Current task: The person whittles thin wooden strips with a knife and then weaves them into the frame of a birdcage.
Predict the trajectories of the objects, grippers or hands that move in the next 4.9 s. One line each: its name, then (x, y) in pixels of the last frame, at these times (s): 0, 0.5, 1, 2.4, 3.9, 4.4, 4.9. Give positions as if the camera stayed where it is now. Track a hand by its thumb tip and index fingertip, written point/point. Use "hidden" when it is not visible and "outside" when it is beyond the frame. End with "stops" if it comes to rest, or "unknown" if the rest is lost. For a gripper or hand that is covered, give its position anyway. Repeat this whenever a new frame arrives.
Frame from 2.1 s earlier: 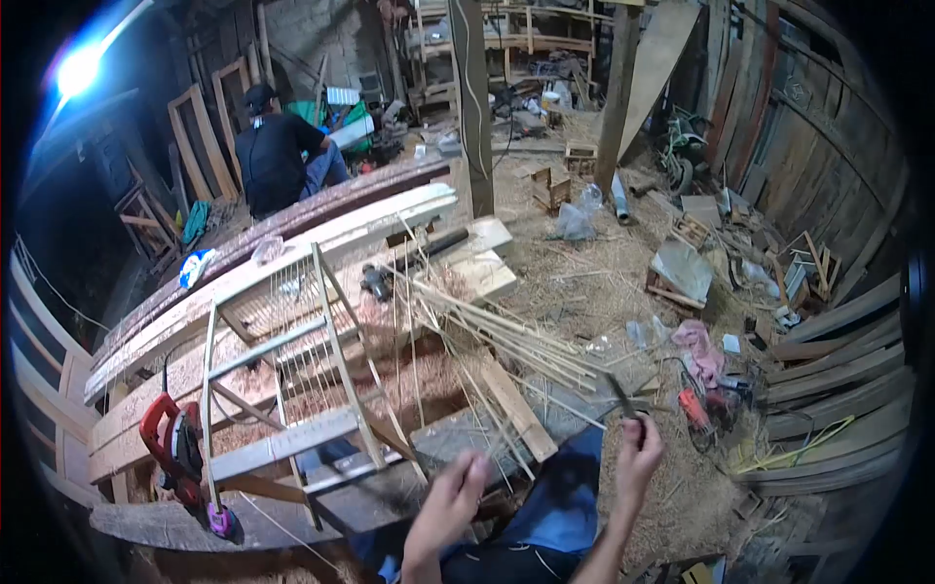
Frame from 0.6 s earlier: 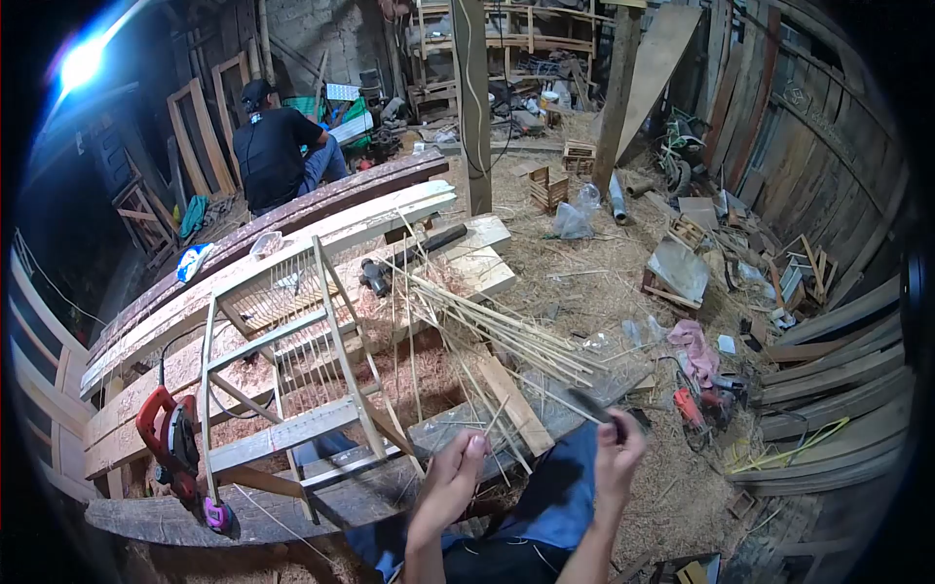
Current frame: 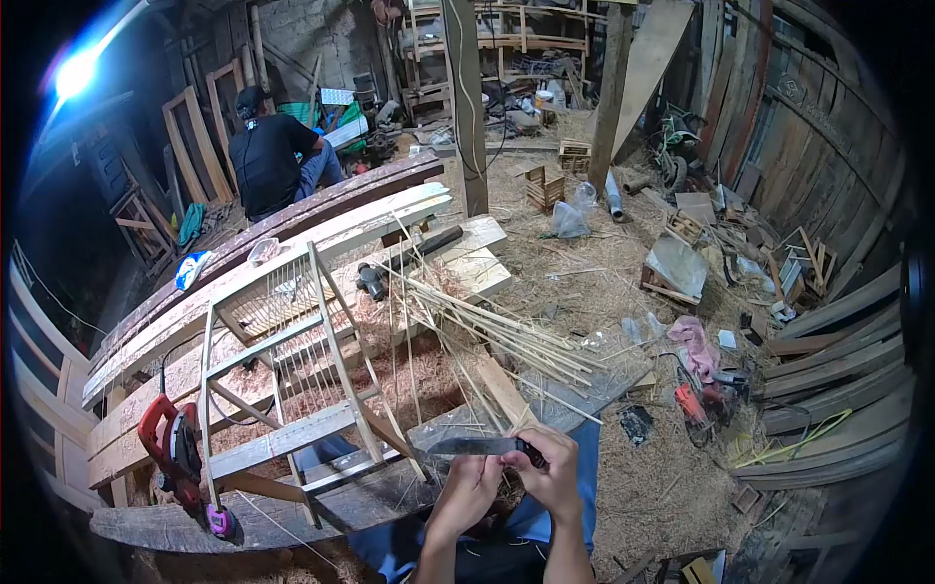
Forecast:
knife with black handle: (491, 447) (589, 411) (484, 446) (487, 446) (523, 442) (506, 443) (500, 446)
thin wooden strip: (495, 454) (483, 439) (493, 456) (489, 454) (486, 459) (484, 456) (500, 458)
left hand: (494, 448)/(496, 464) (475, 435)/(485, 460) (492, 445)/(497, 460) (491, 450)/(497, 451) (495, 458)/(496, 467) (489, 443)/(493, 453) (509, 458)/(509, 454)
right hand: (496, 453)/(512, 435) (595, 419)/(596, 411) (491, 451)/(513, 438) (493, 452)/(514, 436) (527, 448)/(550, 429) (516, 450)/(539, 433) (507, 456)/(527, 440)

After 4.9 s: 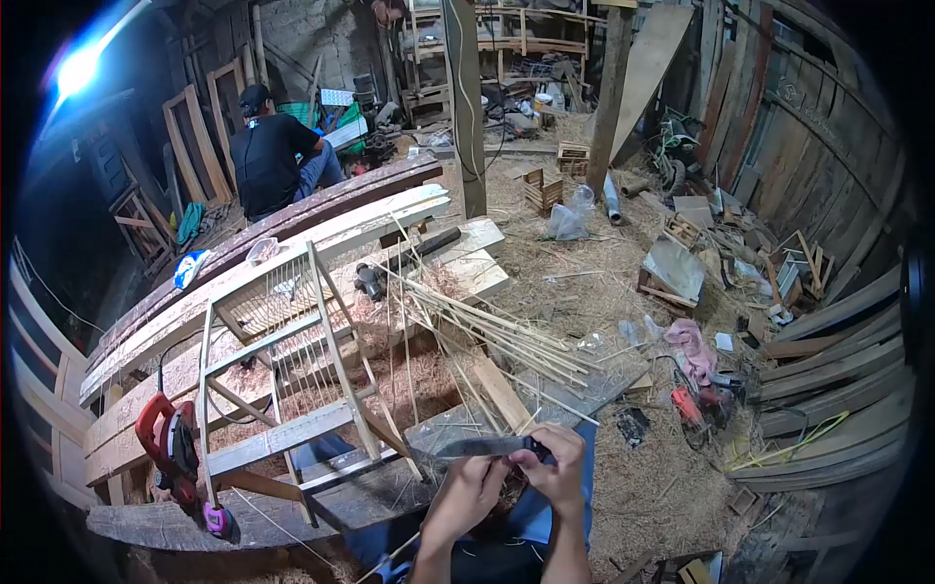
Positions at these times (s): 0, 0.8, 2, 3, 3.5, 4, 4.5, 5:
knife with black handle: (497, 445) (483, 447) (504, 460) (547, 428) (503, 444) (535, 440) (523, 440) (511, 448)
thin wooden strip: (497, 457) (491, 458) (499, 472) (485, 443) (509, 457) (504, 458) (497, 454) (519, 460)
left hand: (506, 457)/(505, 453) (494, 452)/(501, 456) (509, 464)/(515, 462) (483, 443)/(490, 446) (511, 459)/(525, 455) (500, 463)/(513, 461) (500, 451)/(504, 423) (517, 464)/(531, 469)
right hand: (503, 455)/(523, 439) (493, 453)/(514, 439) (512, 468)/(527, 451) (548, 437)/(569, 426) (510, 455)/(532, 436) (542, 446)/(564, 429) (530, 445)/(554, 429) (520, 456)/(543, 439)

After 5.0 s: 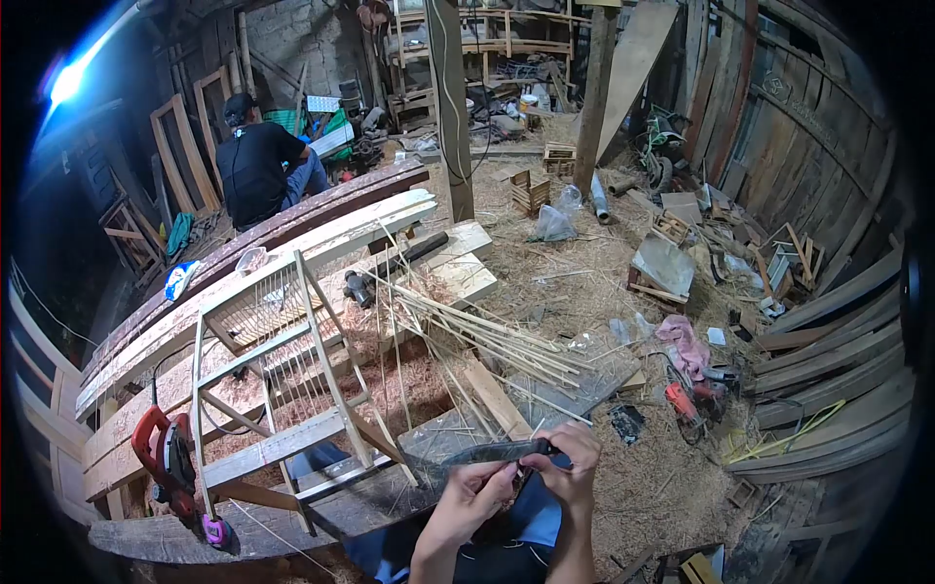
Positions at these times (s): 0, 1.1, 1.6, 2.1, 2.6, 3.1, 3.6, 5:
knife with black handle: (504, 451) (484, 442) (508, 446) (521, 433) (484, 448) (485, 453) (522, 432) (497, 435)
thin wooden strip: (513, 463) (492, 455) (499, 462) (484, 446) (495, 461) (496, 464) (489, 448) (493, 444)
left hand: (511, 467)/(525, 472) (488, 454)/(498, 454) (496, 466)/(510, 459) (479, 452)/(487, 435) (496, 456)/(501, 462) (496, 463)/(506, 470) (492, 451)/(494, 452) (487, 444)/(494, 455)
right hand: (514, 459)/(536, 442) (494, 451)/(519, 436) (516, 452)/(537, 435) (519, 443)/(541, 432) (495, 455)/(517, 442) (495, 460)/(521, 444) (531, 436)/(557, 428) (511, 448)/(531, 434)

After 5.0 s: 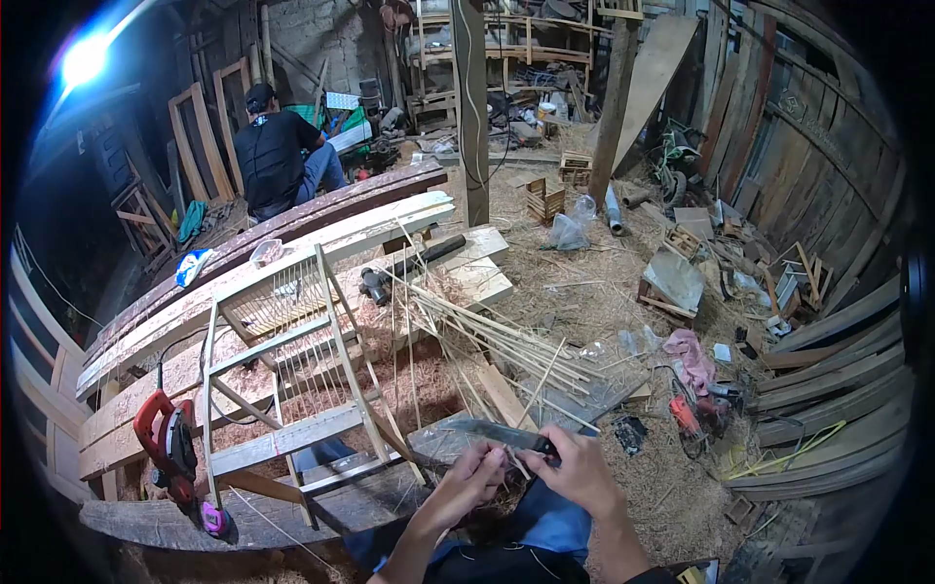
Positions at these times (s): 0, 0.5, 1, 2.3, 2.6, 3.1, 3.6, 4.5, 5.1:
knife with black handle: (510, 437) (496, 467) (622, 393) (566, 435) (510, 465) (472, 467) (464, 478) (498, 470) (483, 482)
thin wooden strip: (505, 445) (521, 456) (492, 487) (484, 469) (499, 460) (494, 459) (495, 466) (521, 460) (516, 465)
left hand: (500, 445)/(505, 456) (515, 469)/(514, 469) (474, 491)/(482, 494) (477, 481)/(485, 491) (491, 471)/(496, 487) (490, 473)/(495, 489) (489, 488)/(489, 489) (511, 473)/(511, 492) (501, 484)/(505, 489)
right hand: (523, 450)/(543, 437) (522, 461)/(535, 459) (616, 410)/(615, 416) (598, 424)/(592, 428) (538, 450)/(544, 452) (495, 476)/(515, 460) (488, 483)/(518, 469) (525, 477)/(548, 465) (507, 486)/(532, 465)

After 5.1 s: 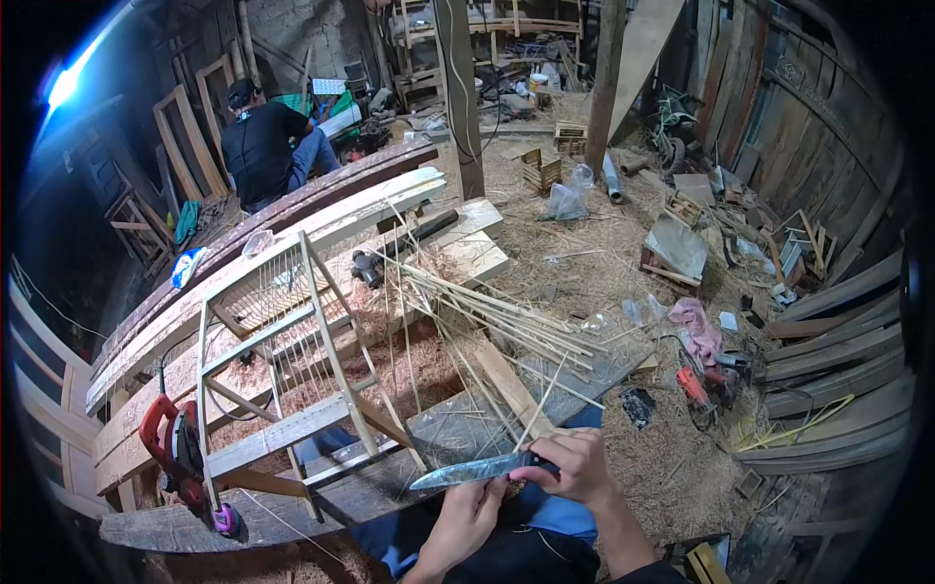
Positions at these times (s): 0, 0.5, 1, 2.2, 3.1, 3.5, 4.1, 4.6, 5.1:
knife with black handle: (482, 469) (542, 434) (483, 461) (563, 400) (548, 407) (539, 408) (512, 411) (484, 408) (472, 407)
thin wooden strip: (516, 450) (473, 438) (500, 448) (476, 403) (479, 390) (489, 398) (478, 413) (483, 419) (495, 421)
left hand: (501, 471)/(506, 476) (470, 452)/(481, 462) (495, 469)/(498, 476) (479, 408)/(487, 395) (471, 416)/(476, 383) (475, 435)/(485, 399) (477, 421)/(475, 409) (487, 424)/(485, 425) (498, 429)/(497, 431)
right hand: (508, 473)/(533, 449) (555, 444)/(576, 436) (505, 463)/(532, 444) (557, 414)/(579, 418) (560, 420)/(580, 410) (548, 419)/(568, 408) (529, 424)/(551, 410) (505, 431)/(521, 406) (515, 423)/(516, 396)

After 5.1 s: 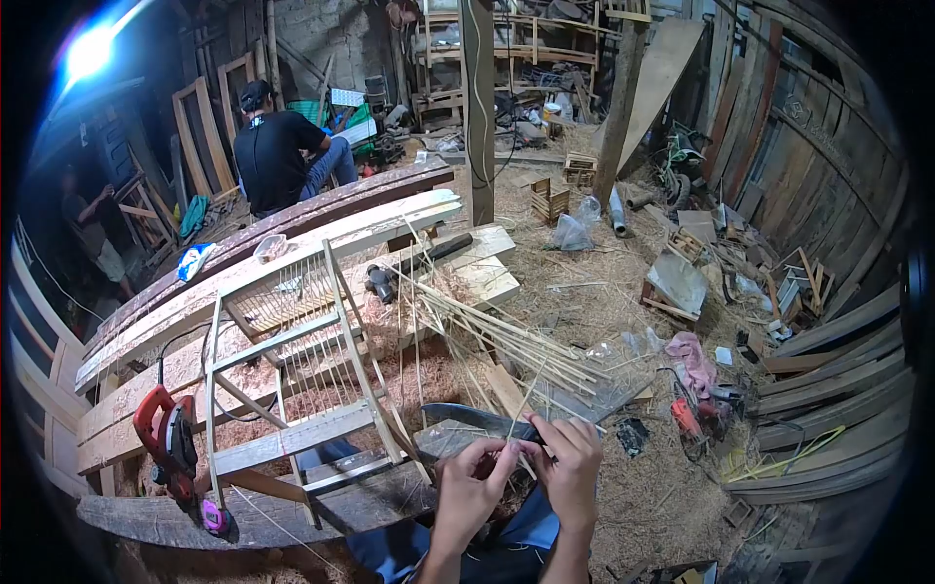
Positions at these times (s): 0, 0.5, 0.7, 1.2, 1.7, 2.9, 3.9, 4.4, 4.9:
knife with black handle: (488, 422) (483, 423) (484, 422) (550, 407) (573, 398) (540, 416) (487, 452) (500, 460) (529, 447)
thin wooden strip: (508, 437) (501, 432) (502, 432) (500, 434) (482, 441) (484, 436) (501, 451) (512, 452) (495, 445)
left hand: (512, 443)/(509, 446) (499, 437)/(499, 444) (500, 436)/(500, 444) (493, 439)/(493, 446) (484, 442)/(484, 451) (481, 436)/(486, 428) (496, 456)/(498, 442) (507, 463)/(507, 446) (494, 449)/(499, 445)
right hand: (527, 439)/(530, 413) (515, 438)/(525, 410) (518, 436)/(531, 412) (565, 425)/(579, 406) (589, 414)/(601, 401) (557, 426)/(567, 417) (501, 456)/(517, 438) (517, 460)/(533, 438) (541, 452)/(554, 432)

